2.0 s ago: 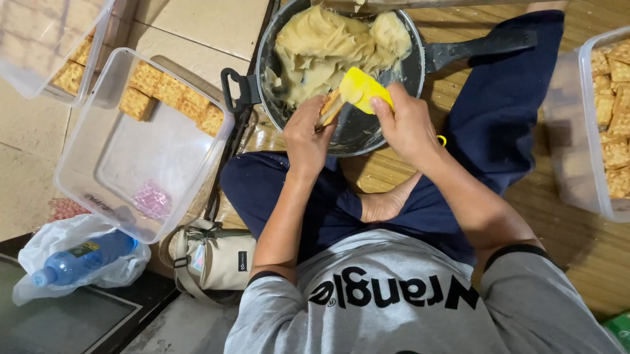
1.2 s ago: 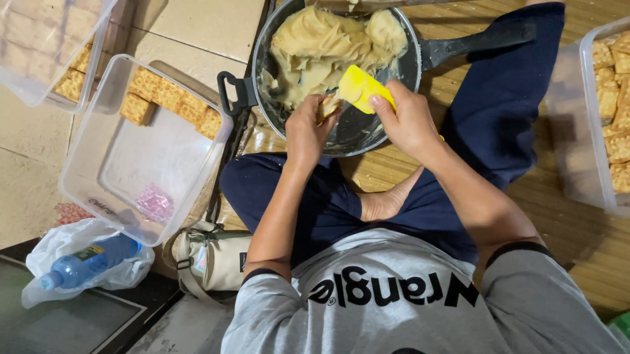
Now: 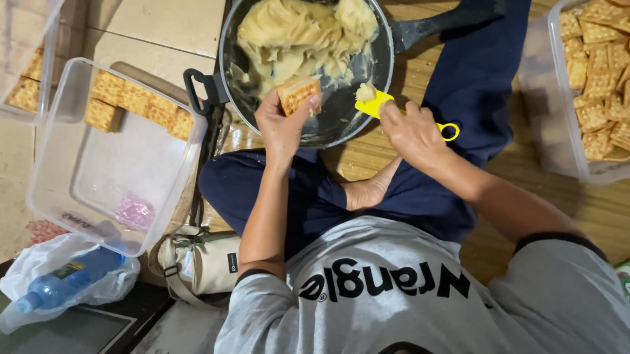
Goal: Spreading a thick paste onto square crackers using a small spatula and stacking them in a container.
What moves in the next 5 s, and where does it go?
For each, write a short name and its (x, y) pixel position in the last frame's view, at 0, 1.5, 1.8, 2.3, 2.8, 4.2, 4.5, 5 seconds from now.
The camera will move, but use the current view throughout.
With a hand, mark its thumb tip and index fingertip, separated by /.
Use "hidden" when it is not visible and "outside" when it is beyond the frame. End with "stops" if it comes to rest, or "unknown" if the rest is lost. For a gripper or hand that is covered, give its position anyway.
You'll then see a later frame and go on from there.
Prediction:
yellow spatula: (392, 111) (366, 106) (369, 94) (410, 90) (385, 93) (400, 85) (363, 104) (406, 76)
paste-filled cracker sandwich: (300, 96) (308, 105) (313, 107) (301, 97) (314, 98) (320, 103) (316, 110) (314, 98)
left hand: (321, 96)/(302, 89) (323, 100)/(309, 89) (326, 103)/(310, 94) (317, 97)/(297, 88) (333, 101)/(314, 87) (336, 105)/(319, 91) (332, 106)/(317, 90) (330, 97)/(310, 86)
right hand: (393, 118)/(385, 110) (356, 110)/(373, 104) (358, 95)/(380, 91) (401, 85)/(410, 96) (373, 95)/(388, 93) (387, 87)/(406, 77) (352, 105)/(368, 100) (395, 74)/(410, 77)

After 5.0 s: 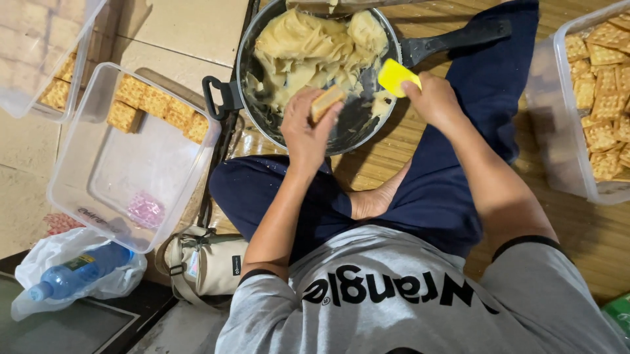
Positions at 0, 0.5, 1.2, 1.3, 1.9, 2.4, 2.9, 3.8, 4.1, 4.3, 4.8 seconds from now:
yellow spatula: (416, 88) (430, 97) (382, 108) (392, 101) (444, 98) (378, 114) (423, 87) (382, 112) (408, 91) (417, 87) (420, 90)
paste-filled cracker sandwich: (327, 104) (325, 111) (330, 115) (334, 113) (328, 111) (327, 117) (328, 107) (327, 118) (329, 116) (314, 112) (303, 118)
left hand: (342, 104)/(324, 92) (345, 118)/(327, 100) (348, 114)/(333, 102) (352, 114)/(336, 102) (346, 115)/(325, 105) (345, 114)/(331, 107) (347, 111)/(323, 98) (342, 116)/(329, 103) (346, 122)/(325, 106) (313, 109)/(306, 102) (302, 117)/(301, 110)
right hand: (406, 86)/(420, 90) (415, 94)/(432, 98) (372, 106)/(387, 107) (379, 101)/(396, 102) (432, 95)/(448, 98) (367, 115)/(383, 114) (411, 87)/(424, 92) (368, 112)/(384, 113) (400, 87)/(415, 92) (406, 85)/(416, 98) (414, 94)/(416, 92)

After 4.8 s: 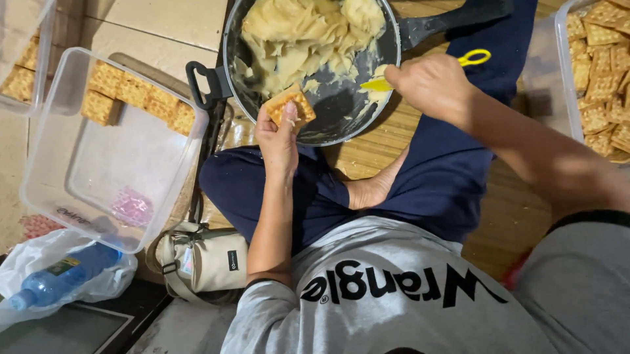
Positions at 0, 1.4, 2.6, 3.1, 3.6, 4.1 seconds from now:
yellow spatula: (411, 75) (343, 123) (386, 85) (432, 84) (398, 80) (368, 97)
paste-filled cracker sandwich: (290, 108) (298, 110) (312, 113) (304, 105) (322, 111) (308, 104)
left hand: (289, 107)/(288, 100) (311, 113)/(293, 95) (324, 115)/(307, 98) (320, 112)/(301, 96) (325, 111)/(320, 98) (327, 106)/(307, 92)
right hand: (405, 79)/(407, 77) (340, 128)/(335, 116) (377, 83)/(388, 90) (425, 82)/(436, 87) (386, 77)/(401, 78) (357, 101)/(377, 100)

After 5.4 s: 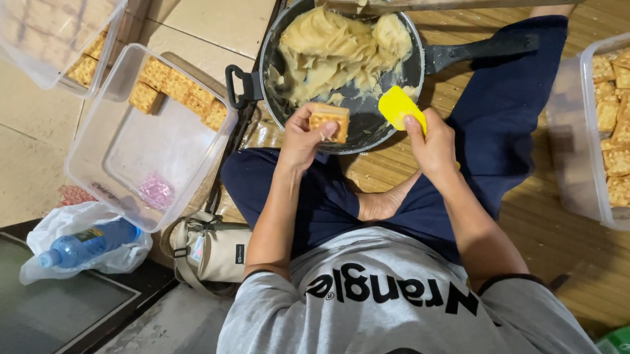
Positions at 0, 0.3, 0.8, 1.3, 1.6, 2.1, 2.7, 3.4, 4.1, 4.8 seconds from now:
yellow spatula: (415, 123) (387, 111) (390, 118) (403, 108) (377, 134) (413, 103) (448, 117) (375, 111) (369, 120) (441, 102)
paste-filled cracker sandwich: (329, 124) (341, 122) (348, 132) (329, 117) (331, 112) (308, 121) (302, 117) (158, 114) (177, 100) hidden
left hand: (336, 126)/(326, 112) (350, 134)/(335, 113) (355, 147)/(342, 121) (333, 120)/(327, 109) (332, 114)/(328, 104) (306, 126)/(301, 112) (311, 128)/(298, 110) (143, 113)/(144, 118) (166, 102)/(157, 114) outside
right hand: (409, 116)/(417, 127) (359, 138)/(377, 108) (360, 139)/(378, 117) (387, 112)/(403, 105) (366, 136)/(380, 134) (401, 104)/(413, 105) (442, 113)/(456, 116) (365, 110)/(378, 111) (356, 120)/(371, 124) (434, 113)/(438, 101)

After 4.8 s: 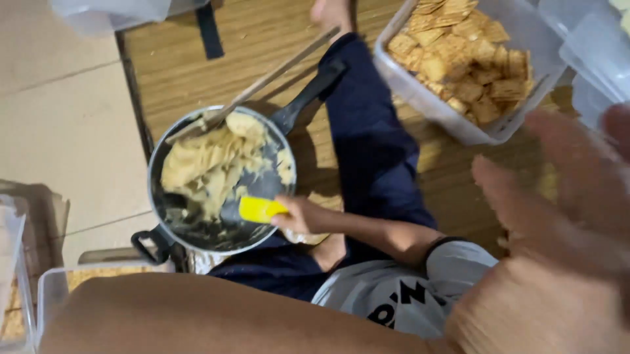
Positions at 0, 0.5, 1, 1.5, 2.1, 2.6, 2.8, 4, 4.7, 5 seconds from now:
yellow spatula: (278, 212) (261, 196) (251, 223) (241, 248) (277, 251) (274, 251) (273, 251) (271, 247) (270, 245) (279, 223)
handful of square crackers: hidden hidden hidden (364, 113) (120, 220) (129, 218) (130, 223) (117, 249) stops
left hand: (599, 186)/(525, 128) outside (439, 82)/(448, 54) (362, 109)/(368, 105) (139, 194)/(143, 190) (146, 198)/(145, 202) (145, 203)/(150, 209) (115, 198)/(97, 198) (142, 209)/(139, 211) (128, 217)/(126, 222)
right hand: (278, 223)/(275, 213) (303, 192)/(301, 184) (323, 172)/(319, 163) (283, 244)/(273, 236) (274, 262)/(274, 258) (273, 261)/(272, 257) (270, 261)/(271, 257) (269, 258)/(270, 254) (267, 256)/(269, 252) (279, 224)/(277, 223)

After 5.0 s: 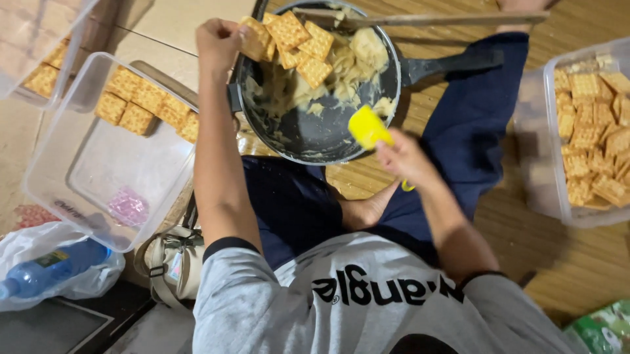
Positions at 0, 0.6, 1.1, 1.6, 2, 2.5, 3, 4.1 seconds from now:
yellow spatula: (382, 145) (410, 87) (404, 118) (371, 106) (358, 124) (387, 123) (377, 113) (344, 107)
single square cracker: (255, 38) (310, 108) (307, 102) (315, 111) (335, 119) (339, 121) (244, 103) (224, 107)
left hand: (242, 30)/(237, 33) (307, 117)/(306, 111) (302, 111)/(304, 105) (301, 118)/(306, 113) (314, 119)/(323, 112) (317, 119)/(327, 113) (229, 115)/(231, 101) (217, 125)/(215, 114)
right hand: (381, 147)/(380, 144) (408, 86)/(414, 85) (398, 132)/(411, 136) (370, 114)/(372, 119) (358, 125)/(358, 114) (385, 130)/(384, 119) (362, 110)/(363, 112) (332, 107)/(343, 107)

